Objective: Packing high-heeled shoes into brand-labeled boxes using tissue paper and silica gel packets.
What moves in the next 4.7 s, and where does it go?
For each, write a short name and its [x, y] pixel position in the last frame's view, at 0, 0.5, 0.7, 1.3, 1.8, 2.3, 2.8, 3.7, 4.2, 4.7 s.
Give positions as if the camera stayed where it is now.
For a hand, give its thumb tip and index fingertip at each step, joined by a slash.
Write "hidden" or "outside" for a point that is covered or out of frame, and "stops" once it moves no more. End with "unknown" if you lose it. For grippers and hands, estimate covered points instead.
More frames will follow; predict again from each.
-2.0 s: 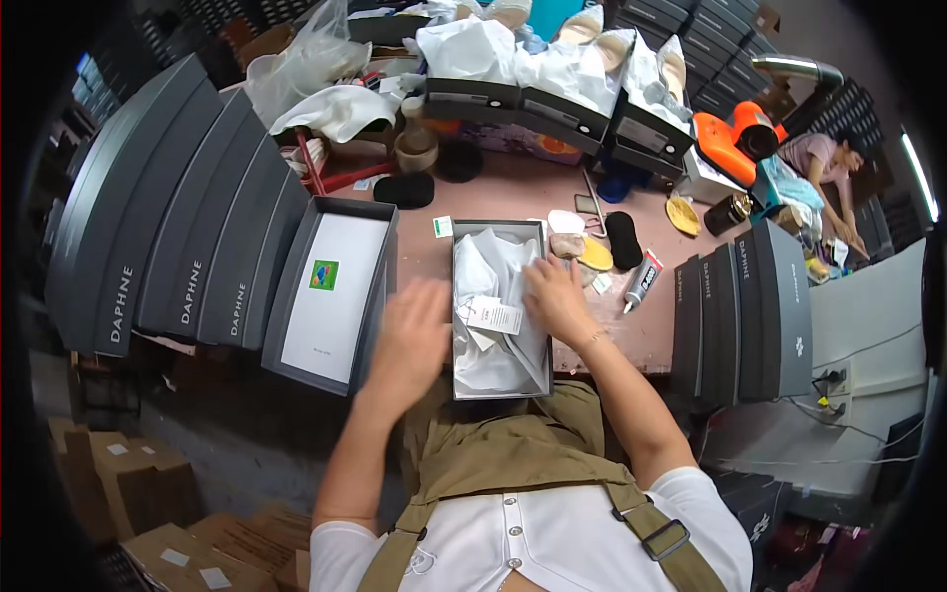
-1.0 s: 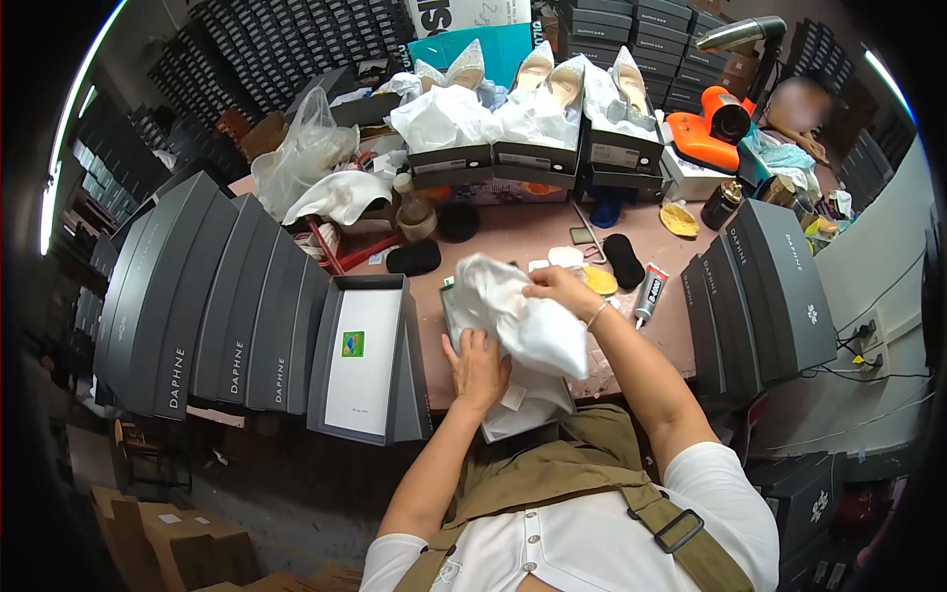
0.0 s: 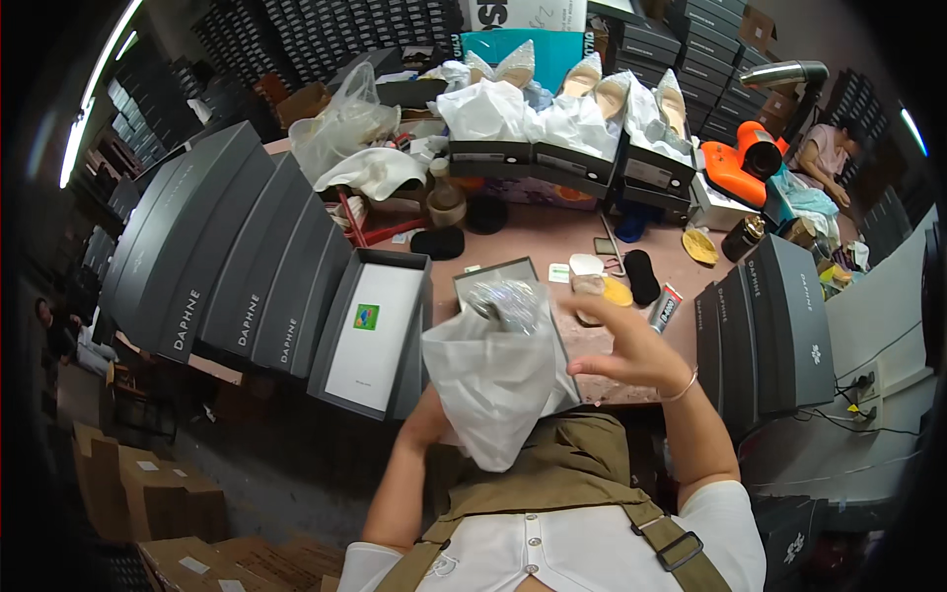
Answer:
silver glitter high-heeled shoe: [507, 308] [662, 321] [643, 316] [522, 416] [518, 427] [524, 405] [560, 391] [620, 393] [555, 406] [542, 431]
white fabric shoe bag: [493, 377] [470, 239] [491, 227] [494, 240] stops
white tissue paper: hidden [628, 279] [620, 266] [513, 339] [503, 331] [591, 282] [714, 459] [691, 463] stops
left hand: [478, 394]/[482, 356] [406, 275]/[396, 257] [501, 292]/[494, 262] [488, 367]/[527, 368] [496, 374]/[545, 383] [500, 376]/[542, 401] [539, 358]/[574, 387] [595, 354]/[610, 371] [548, 372]/[556, 360] [508, 341]/[532, 344]
right hand: [569, 365]/[568, 310] [691, 337]/[697, 320] [664, 348]/[677, 328] [524, 382]/[510, 364] [544, 342]/[539, 312] [651, 294]/[650, 277] [731, 467]/[730, 467] [650, 423]/[642, 391] [537, 352]/[538, 341] [505, 400]/[514, 364]

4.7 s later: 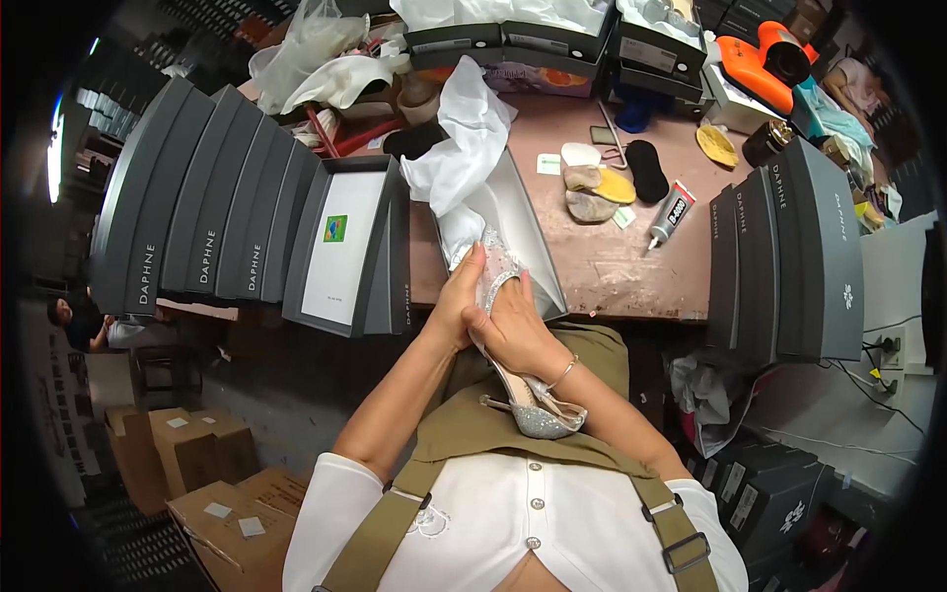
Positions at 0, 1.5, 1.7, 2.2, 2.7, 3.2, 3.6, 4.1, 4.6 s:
silver glitter high-heeled shoe: [515, 348] [468, 341] [473, 340] [430, 293] [426, 291] [456, 251] [428, 185] [423, 216] [420, 226]
black oval sponge: [645, 170] [645, 170] [645, 170] [645, 170] [645, 170] [645, 170] [643, 165] [492, 290] [477, 302]
left hand: [472, 244]/[504, 247] [467, 339]/[481, 306] [462, 339]/[477, 304] [443, 279]/[488, 271] [438, 266]/[493, 251] [426, 261]/[489, 257] [457, 206]/[479, 201] [442, 228]/[453, 202] [434, 274]/[471, 244]
right hand: [463, 313]/[482, 270] [510, 355]/[500, 292] [512, 357]/[497, 295] [514, 343]/[506, 330] [486, 394]/[481, 371] [509, 307]/[502, 307] [639, 176]/[652, 156] [530, 315]/[500, 286] [506, 350]/[468, 318]

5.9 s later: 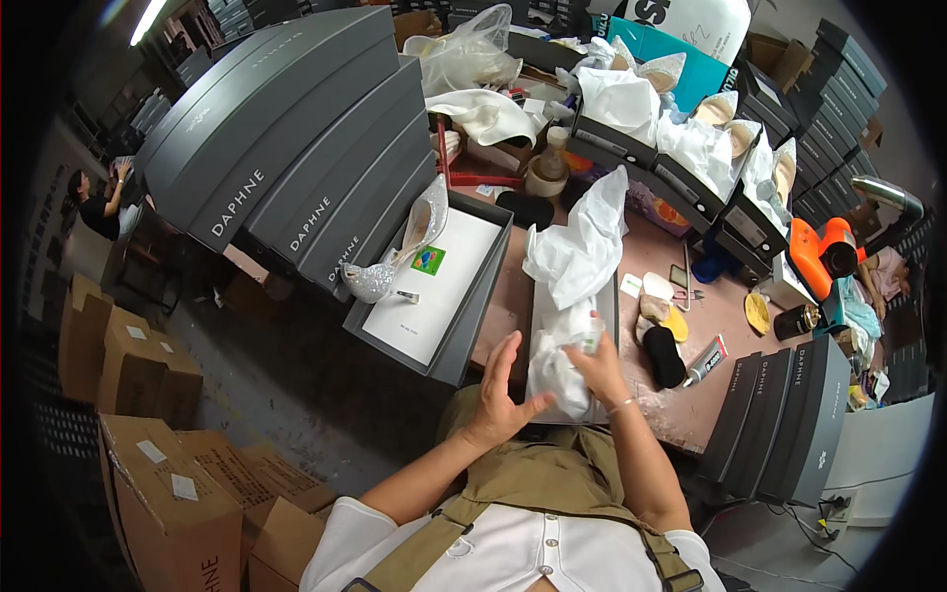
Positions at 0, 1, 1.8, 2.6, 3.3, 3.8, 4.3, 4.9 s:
silver glitter high-heeled shoe: hidden hidden hidden [661, 391] [562, 374] [577, 388] [565, 424] [533, 418]
white fabric shoe bag: [562, 363] [564, 342] [531, 360] [581, 348] [612, 242] stops
white tissue paper: hidden hidden hidden hidden [622, 303] [589, 325] [611, 332] [609, 337]
left hand: [555, 396]/[519, 337] [503, 363]/[508, 330] [467, 317]/[489, 303] [466, 257]/[493, 250] [533, 322]/[581, 332] [552, 367]/[579, 374] [555, 392]/[561, 377] [550, 397]/[571, 409]
right hand: [566, 349]/[582, 315] [563, 364]/[556, 349] [595, 391]/[590, 399] [646, 397]/[636, 370] [612, 448]/[608, 410] [592, 377]/[592, 366] [562, 369]/[574, 366] [575, 377]/[576, 359]

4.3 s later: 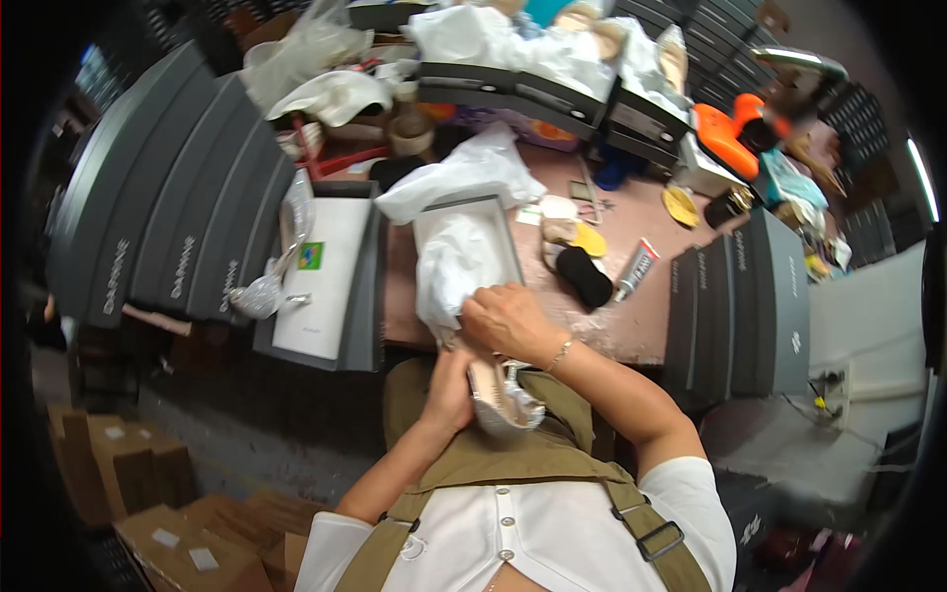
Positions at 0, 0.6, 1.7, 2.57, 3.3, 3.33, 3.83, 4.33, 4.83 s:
silver glitter high-heeled shoe: [286, 252] [286, 252] [286, 252] [286, 252] [288, 244] [290, 243] [299, 251] [348, 264] [455, 390]
silver glitter high-heeled shoe: [491, 377] [456, 380] [461, 351] [447, 311] [464, 298] [464, 297] [465, 309] [560, 304] [568, 394]
white tissue paper: [451, 274] [447, 281] [488, 261] stops
left hand: [471, 347]/[475, 330] [467, 354]/[495, 359] [416, 333]/[452, 306] [438, 332]/[445, 306] [286, 254]/[284, 248] [290, 253]/[287, 247] [288, 254]/[294, 262] [344, 306]/[354, 270] [442, 414]/[454, 375]
right hand: [467, 323]/[478, 316] [484, 326]/[476, 307] [415, 332]/[417, 316] [464, 350]/[461, 310] [476, 318]/[469, 300] [476, 318]/[469, 299] [475, 329]/[475, 299] [551, 330]/[540, 293] [566, 394]/[558, 366]

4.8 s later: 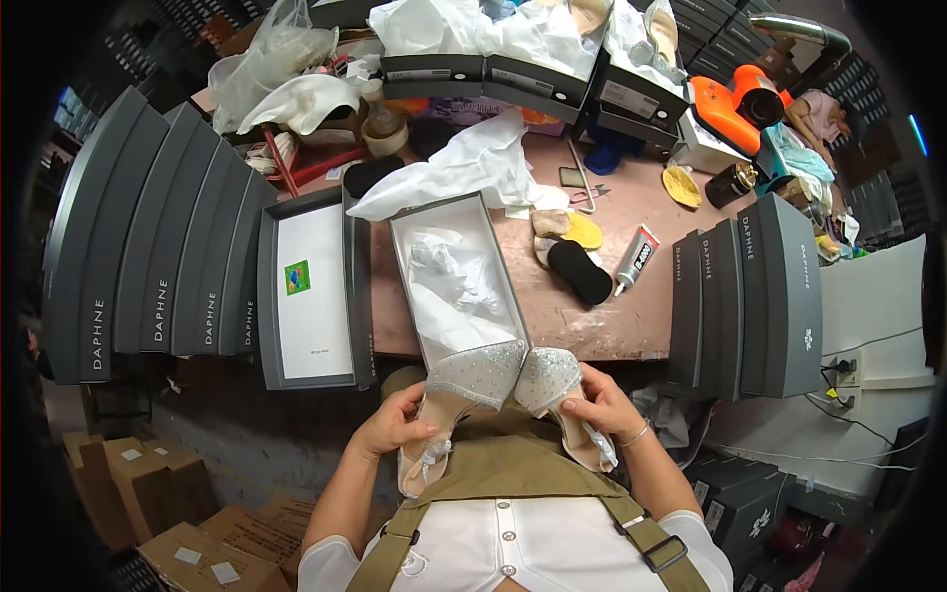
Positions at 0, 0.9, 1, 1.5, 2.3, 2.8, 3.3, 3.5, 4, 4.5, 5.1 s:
silver glitter high-heeled shoe: [448, 403] [419, 388] [417, 391] [422, 391] [441, 358] [440, 343] [457, 353] [486, 344] [433, 335] [285, 237] [285, 237]
silver glitter high-heeled shoe: [565, 403] [557, 379] [558, 378] [550, 385] [553, 291] [538, 289] [592, 271] [565, 303] [547, 324] [474, 318] [425, 202]
yellow and white cleaning pad: [573, 228] [573, 228] [573, 228] [573, 228] [573, 228] [573, 228] [573, 228] [573, 228] [573, 228] [573, 228] [561, 193]
left hand: [435, 430]/[447, 387] [412, 419]/[414, 381] [410, 419]/[411, 382] [408, 405]/[421, 387] [450, 385]/[480, 390] [435, 364]/[456, 339] [473, 385]/[497, 354] [503, 402]/[530, 365] [453, 382]/[468, 360] [427, 338]/[434, 315] [435, 211]/[460, 213]
right hand: [563, 403]/[554, 372] [567, 388]/[573, 359] [569, 388]/[575, 357] [564, 386]/[557, 366] [566, 291]/[557, 285] [547, 345]/[557, 315] [592, 313]/[586, 300] [577, 364]/[561, 340] [554, 365]/[540, 347] [480, 360]/[475, 353] [565, 201]/[556, 185]

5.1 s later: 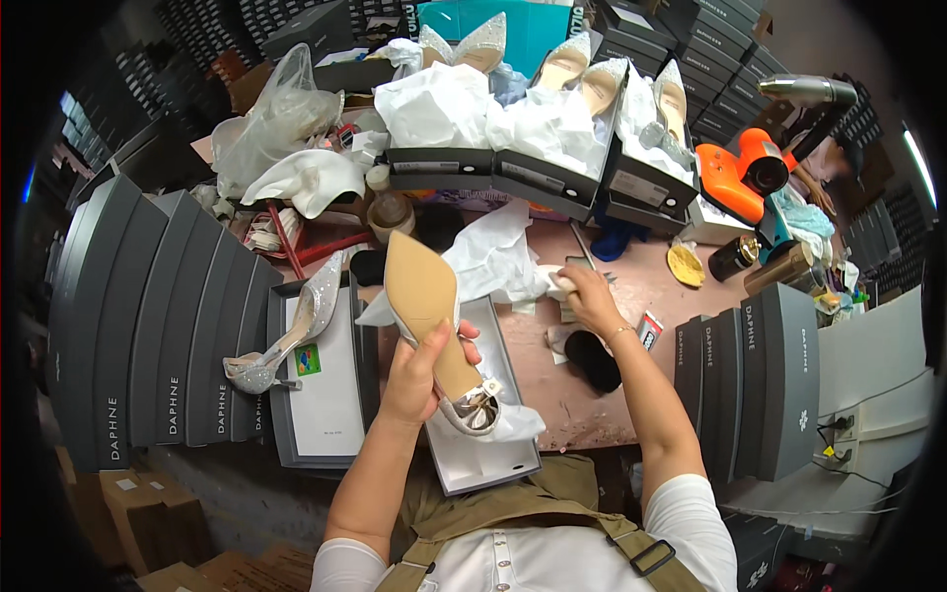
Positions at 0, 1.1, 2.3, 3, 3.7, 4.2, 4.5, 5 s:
silver glitter high-heeled shoe: [432, 323] [453, 382] [440, 392] [436, 417] [451, 464] [483, 484] [485, 485] [502, 492]
yellow and white cleaning pad: [564, 283] [398, 226] [346, 242] [455, 240] [486, 474] [492, 528] [491, 520] [486, 504]
clear plastic bottle: [386, 203] [365, 207] [341, 254] [423, 210] [357, 246] stops
left hand: [443, 335]/[466, 332] [465, 399]/[480, 400] [440, 412]/[473, 409] [436, 445]/[467, 428] [402, 458]/[475, 456] [443, 490]/[503, 484] [434, 504]/[502, 485] [509, 555]/[517, 513]
right hand: [568, 292]/[559, 275] [373, 195]/[376, 180] [359, 228]/[340, 210] [468, 202]/[488, 191] [505, 472]/[481, 456] [502, 513]/[493, 501] [498, 519]/[494, 508] [497, 493]/[496, 484]

